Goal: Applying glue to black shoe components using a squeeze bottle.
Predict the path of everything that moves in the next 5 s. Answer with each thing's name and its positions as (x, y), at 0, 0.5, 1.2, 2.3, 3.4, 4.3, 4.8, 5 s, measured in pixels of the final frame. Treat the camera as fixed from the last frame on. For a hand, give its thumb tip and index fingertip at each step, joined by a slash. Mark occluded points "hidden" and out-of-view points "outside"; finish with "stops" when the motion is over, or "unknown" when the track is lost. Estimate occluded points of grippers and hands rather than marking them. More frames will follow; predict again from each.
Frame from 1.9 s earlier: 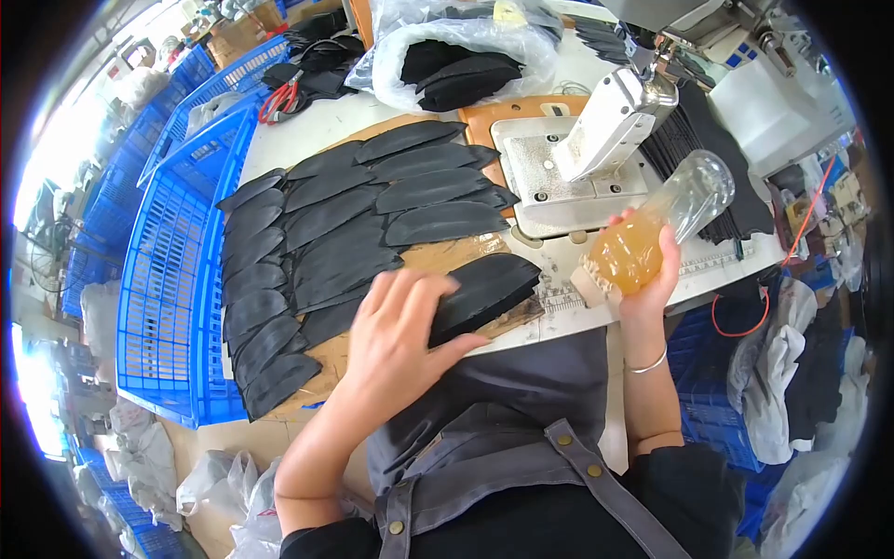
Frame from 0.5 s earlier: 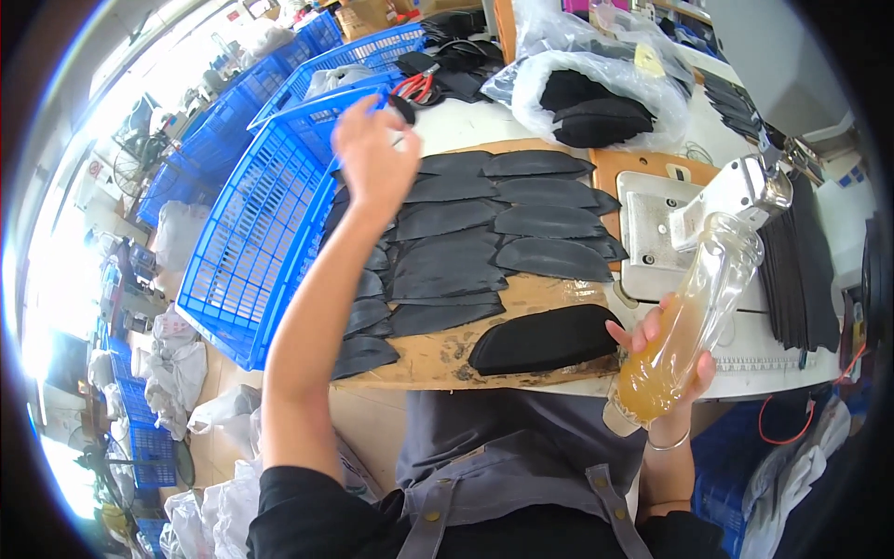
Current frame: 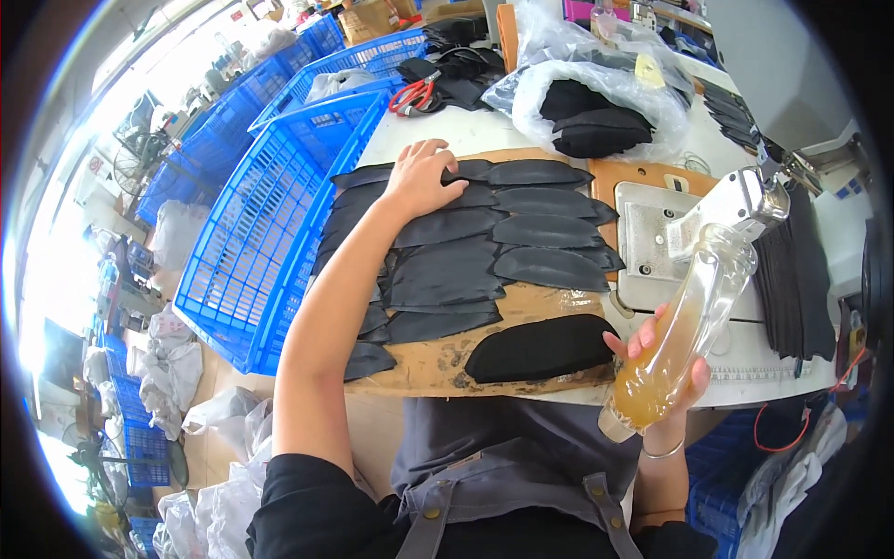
clear squeeze bottle of amber glue: (682, 333) (688, 317) (526, 260) (724, 284) (698, 347) (689, 341) (671, 315) (576, 274)
black leaf-shaped shoe piece: (542, 345) (542, 345) (542, 345) (542, 345) (571, 316) (455, 206) (446, 209) (446, 209)
left hand: (460, 186)/(449, 169) (466, 379)/(468, 356) (469, 381)/(483, 364) (478, 379)/(474, 370) (559, 332)/(547, 319) (461, 229)/(445, 209) (481, 381)/(486, 367) (479, 379)/(480, 367)
right hand: (703, 365)/(660, 305) (682, 360)/(672, 269) (476, 341)/(525, 260) (652, 314)/(690, 269) (725, 378)/(681, 310) (714, 373)/(674, 310) (595, 375)/(656, 266) (478, 372)/(528, 271)

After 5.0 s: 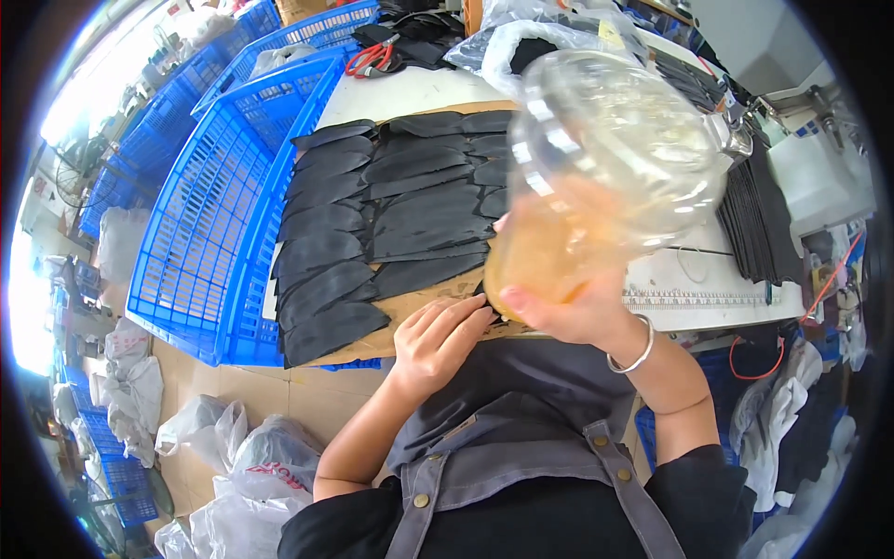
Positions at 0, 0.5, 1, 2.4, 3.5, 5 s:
clear squeeze bottle of amber glue: (594, 189) (609, 169) (615, 220) (711, 253) (706, 256) (689, 177)
black leaf-shaped shoe piece: (530, 287) (530, 287) hidden (544, 272) (430, 194) (419, 192)
left hand: (480, 325)/(483, 310) (489, 319)/(484, 311) (479, 319)/(475, 314) (574, 289)/(576, 234) (428, 204)/(420, 195) (481, 319)/(480, 309)
right hand: (504, 301)/(543, 191) (534, 248)/(582, 177) (501, 309)/(548, 216) (707, 254)/(699, 234) (715, 257)/(697, 233) (632, 228)/(683, 181)

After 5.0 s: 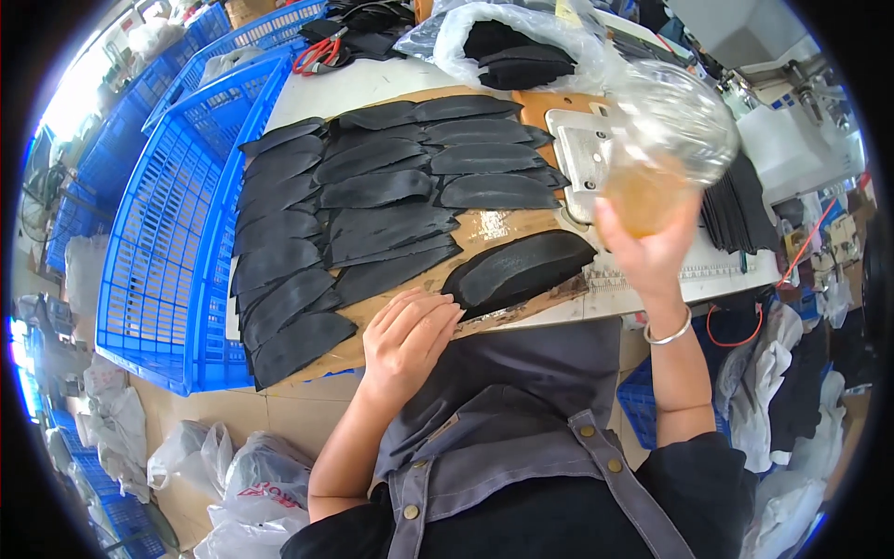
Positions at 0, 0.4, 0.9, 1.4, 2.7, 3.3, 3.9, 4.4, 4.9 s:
clear squeeze bottle of amber glue: (664, 154) (485, 216) (704, 223) (676, 230) (652, 235) (634, 206) (475, 174) (716, 208) (640, 191)
black leaf-shaped shoe piece: (520, 267) (520, 267) (520, 267) (543, 252) (403, 230) (407, 238) stops
left hand: (454, 317)/(452, 308) (444, 319)/(443, 312) (495, 310)/(470, 286) (530, 279)/(529, 228) (397, 256)/(380, 246) (451, 328)/(451, 304) (446, 327)/(450, 312) (445, 323)/(450, 310) (448, 324)/(441, 316)
right hand: (606, 209)/(657, 158) (457, 311)/(489, 205) (705, 225)/(694, 199) (673, 237)/(661, 212) (677, 267)/(619, 212) (562, 288)/(585, 169) (448, 285)/(486, 173) (647, 223)/(701, 173) (554, 260)/(602, 189)

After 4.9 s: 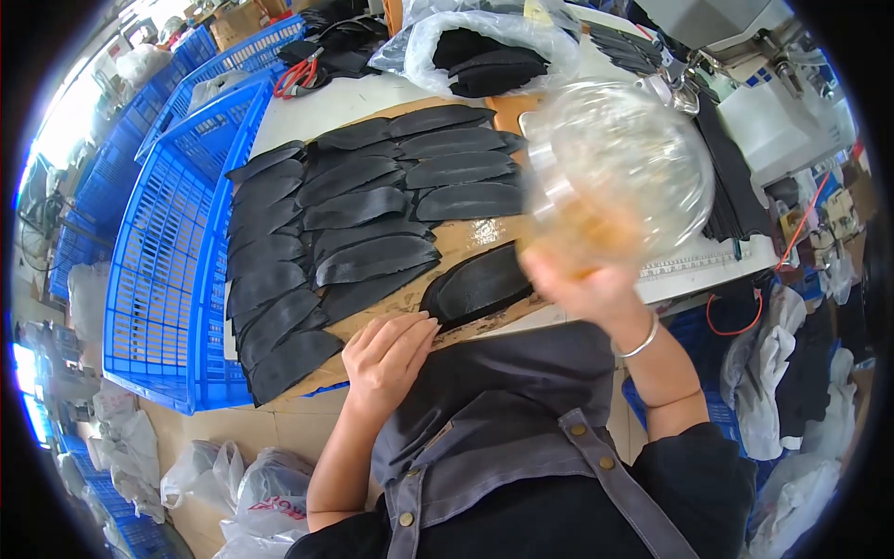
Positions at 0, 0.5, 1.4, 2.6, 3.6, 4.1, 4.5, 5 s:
clear squeeze bottle of amber glue: (608, 189) (649, 228) (631, 238) (654, 245) (655, 254) (668, 237) (555, 186) (496, 189)
black leaf-shaped shoe piece: (485, 282) (528, 259) (496, 221) (447, 119) (450, 118) (430, 121) stops
left hand: (431, 334)/(423, 327) (510, 309)/(503, 256) (471, 248)/(458, 241) (422, 139)/(417, 133) (445, 128)/(426, 123) (438, 285)/(417, 285) (438, 338)/(437, 317) (435, 335)/(435, 318)
right hand: (527, 266)/(566, 191) (671, 219)/(638, 208) (658, 264)/(592, 216) (683, 266)/(629, 225) (686, 262)/(637, 222) (689, 264)/(651, 201) (475, 289)/(505, 177) (430, 298)/(444, 217)

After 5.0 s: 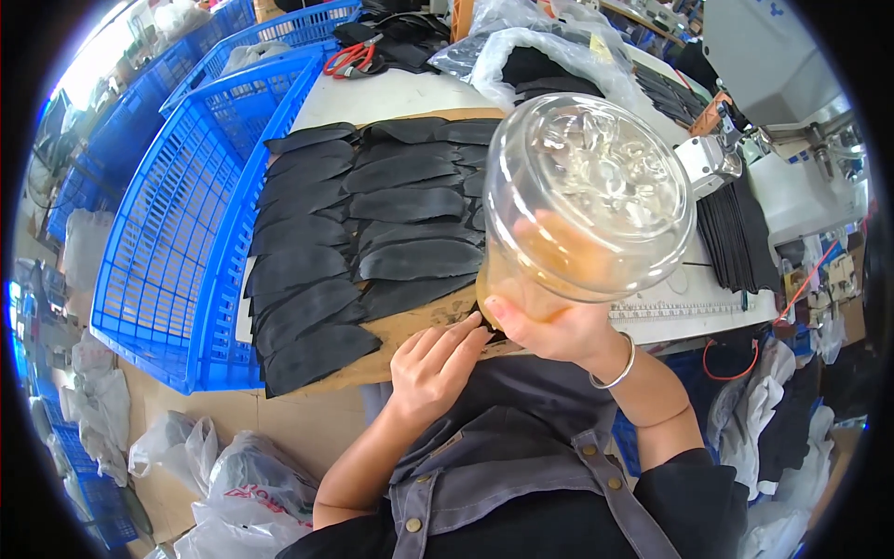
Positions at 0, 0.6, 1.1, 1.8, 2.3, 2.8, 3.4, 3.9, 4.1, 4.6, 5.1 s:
clear squeeze bottle of amber glue: (576, 217) (720, 251) (669, 238) (679, 276) (678, 276) (677, 276) (675, 275) (676, 274) (677, 276) (677, 274) (695, 254)
black leaf-shaped shoe piece: (534, 299) (534, 299) (534, 299) (534, 299) (560, 287) (556, 277) (437, 240) (502, 125) (524, 151) (522, 150) (499, 153)
left hand: (471, 347)/(477, 331) (469, 338)/(471, 332) (470, 336)/(469, 334) (566, 308)/(565, 246) (578, 322)/(583, 257) (576, 296)/(566, 253) (453, 206)/(439, 218) (516, 120)/(504, 116) (537, 160)/(521, 153) (542, 154)/(517, 138) (482, 341)/(483, 324)
right hand: (492, 311)/(522, 234) (648, 273)/(703, 221) (606, 282)/(635, 230) (693, 277)/(669, 255) (691, 276)/(666, 258) (692, 275)/(664, 257) (691, 276)/(667, 257) (693, 276)/(667, 255) (692, 278)/(666, 256) (693, 273)/(664, 256) (666, 298)/(662, 219)

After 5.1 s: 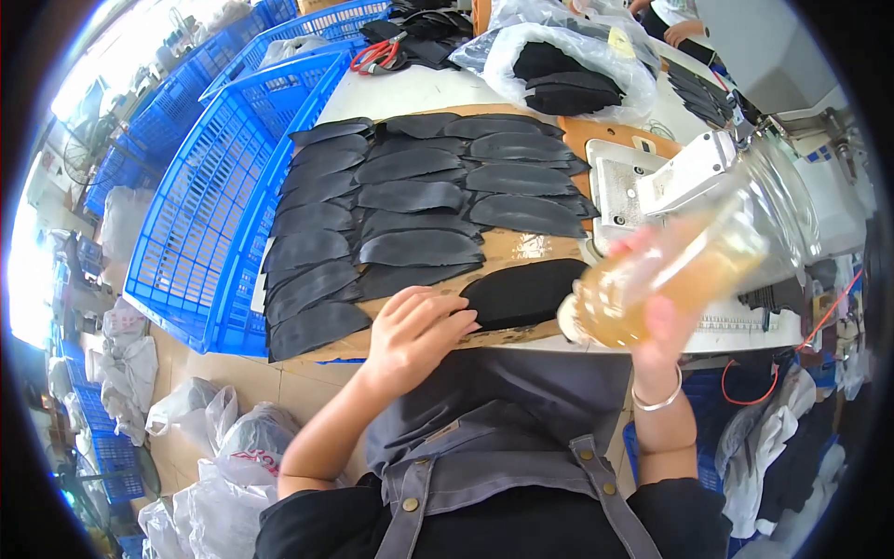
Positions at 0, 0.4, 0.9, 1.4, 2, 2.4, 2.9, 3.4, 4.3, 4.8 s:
clear squeeze bottle of amber glue: (691, 259) (552, 215) (641, 197) (550, 228) (718, 278) (693, 282) stops
black leaf-shaped shoe piece: (525, 291) (525, 291) (525, 291) (525, 291) (525, 291) (562, 290) (553, 281) (442, 239) (554, 215) (538, 221)
left hand: (470, 329)/(470, 313) (466, 332)/(464, 321) (466, 331)/(467, 321) (459, 332)/(461, 319) (525, 323)/(508, 290) (571, 318)/(586, 256) (574, 296)/(563, 260) (445, 211)/(445, 182) (563, 215)/(562, 203) (564, 214)/(560, 185)
right hand: (650, 303)/(660, 219) (467, 318)/(487, 222) (560, 260)/(599, 199) (467, 322)/(501, 237) (726, 280)/(710, 255) (699, 288)/(672, 264) stops

